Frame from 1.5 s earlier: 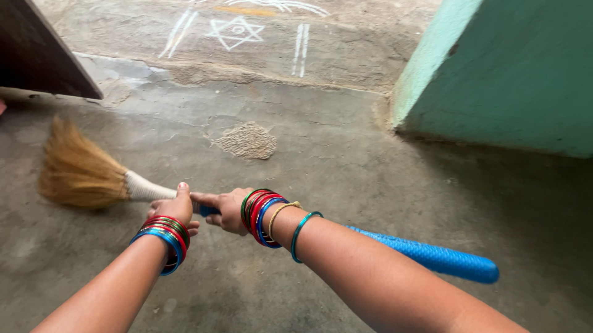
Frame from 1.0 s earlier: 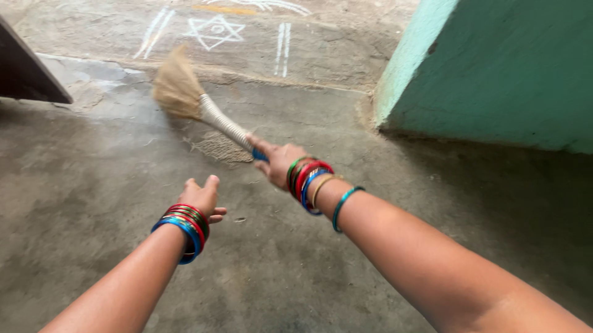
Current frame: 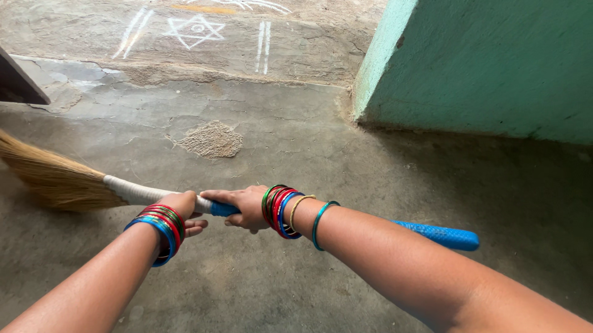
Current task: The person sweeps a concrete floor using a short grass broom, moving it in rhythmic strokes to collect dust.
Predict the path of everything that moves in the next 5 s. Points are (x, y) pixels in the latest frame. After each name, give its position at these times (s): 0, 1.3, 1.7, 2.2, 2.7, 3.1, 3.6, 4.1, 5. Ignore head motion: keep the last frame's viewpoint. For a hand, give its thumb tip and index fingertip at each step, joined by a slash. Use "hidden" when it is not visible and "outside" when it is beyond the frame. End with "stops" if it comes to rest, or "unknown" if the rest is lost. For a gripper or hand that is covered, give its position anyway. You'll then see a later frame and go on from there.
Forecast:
grass broom with blue handle: (221, 208) (239, 197) (288, 171) (270, 183) (310, 144) (300, 190) (290, 159) (258, 209) (282, 166)
left hand: (192, 199)/(195, 202) (220, 184)/(217, 192) (236, 182)/(219, 181) (230, 173)/(219, 178) (235, 181)/(233, 183) (259, 179)/(246, 171) (239, 171)/(222, 165) (236, 196)/(185, 186) (221, 167)/(200, 173)
right hand: (226, 223)/(206, 193) (240, 206)/(222, 182) (284, 179)/(270, 156) (268, 191)/(254, 165) (308, 153)/(297, 128) (299, 203)/(278, 182) (290, 168)/(276, 142) (256, 223)/(239, 193) (272, 176)/(271, 143)

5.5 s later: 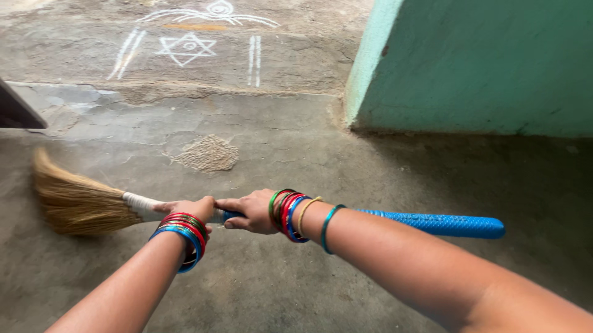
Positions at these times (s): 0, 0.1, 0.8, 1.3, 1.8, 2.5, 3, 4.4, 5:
grass broom with blue handle: (230, 216) (223, 213) (231, 179) (177, 235) (233, 189) (219, 235) (242, 200) (144, 245) (199, 196)
left hand: (208, 204)/(149, 211) (204, 204)/(151, 204) (179, 177)/(173, 189) (156, 219)/(93, 238) (222, 175)/(199, 179) (203, 226)/(202, 247) (233, 195)/(234, 207) (126, 240)/(139, 254) (189, 188)/(183, 199)
right hand: (224, 225)/(212, 200) (219, 222)/(212, 201) (216, 192)/(223, 174) (171, 245)/(160, 217) (228, 195)/(225, 167) (220, 235)/(200, 222) (239, 207)/(229, 186) (144, 254)/(119, 235) (196, 205)/(182, 180)

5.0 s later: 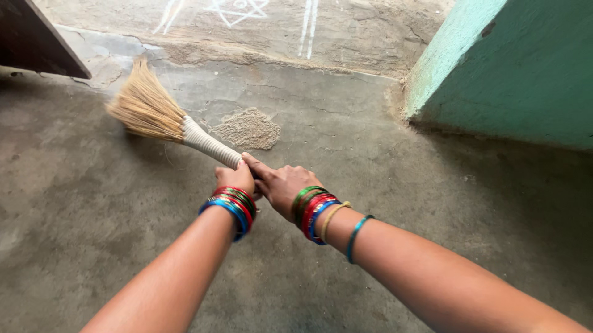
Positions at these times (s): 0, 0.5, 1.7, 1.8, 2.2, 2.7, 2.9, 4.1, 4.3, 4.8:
grass broom with blue handle: (254, 172) (231, 209) (233, 170) (240, 166) (227, 188) (225, 188) (236, 170) (310, 159) (288, 158) (275, 159)
left hand: (242, 161)/(233, 171) (214, 200)/(206, 220) (219, 155)/(230, 168) (221, 146)/(229, 157) (194, 162)/(199, 179) (208, 170)/(192, 195) (228, 149)/(214, 169) (283, 171)/(284, 164) (276, 157)/(277, 158) (270, 153)/(262, 149)
right hand: (255, 185)/(242, 154) (231, 220)/(207, 195) (224, 179)/(218, 154) (226, 170)/(223, 144) (214, 193)/(201, 159) (215, 189)/(208, 175) (228, 172)/(226, 152) (305, 169)/(294, 137) (284, 178)/(280, 137) (270, 177)/(272, 135)

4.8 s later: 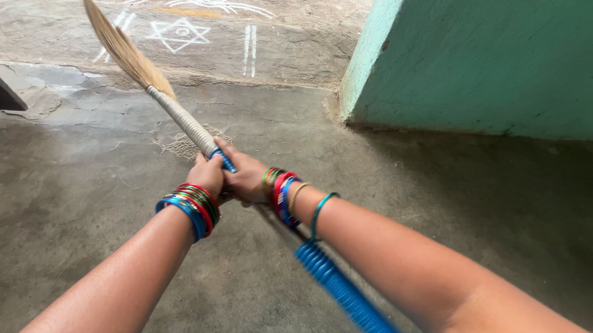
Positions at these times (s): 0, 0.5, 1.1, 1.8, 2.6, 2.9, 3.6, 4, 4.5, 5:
grass broom with blue handle: (221, 159) (220, 192) (248, 157) (248, 186) (261, 181) (261, 199) (240, 121) (220, 156) (199, 188) (185, 153)
left hand: (217, 156)/(211, 154) (222, 190)/(229, 195) (224, 166)/(229, 169) (245, 183)/(240, 191) (251, 168)/(225, 177) (253, 197)/(252, 199) (222, 139)/(233, 147) (194, 165)/(207, 165) (177, 191)/(187, 197) (164, 164)/(174, 165)
right hand: (216, 171)/(216, 137) (221, 197)/(209, 174) (239, 167)/(249, 141) (245, 194)/(249, 183) (261, 191)/(258, 173) (259, 208)/(255, 191) (230, 121)/(250, 110) (203, 155)/(238, 151) (180, 184)/(207, 192) (167, 153)/(194, 157)

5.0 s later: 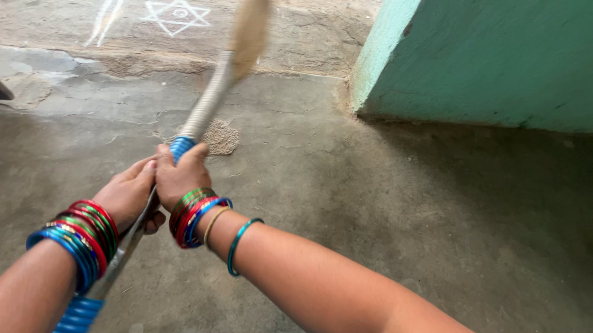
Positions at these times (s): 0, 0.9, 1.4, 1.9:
grass broom with blue handle: (182, 148) (192, 129) (253, 127) (189, 125)
left hand: (157, 161)/(169, 162) (186, 146)/(198, 139) (240, 138)/(249, 130) (185, 143)/(185, 135)
right hand: (161, 148)/(192, 152) (182, 131)/(216, 105) (243, 122)/(274, 107) (179, 124)/(200, 101)

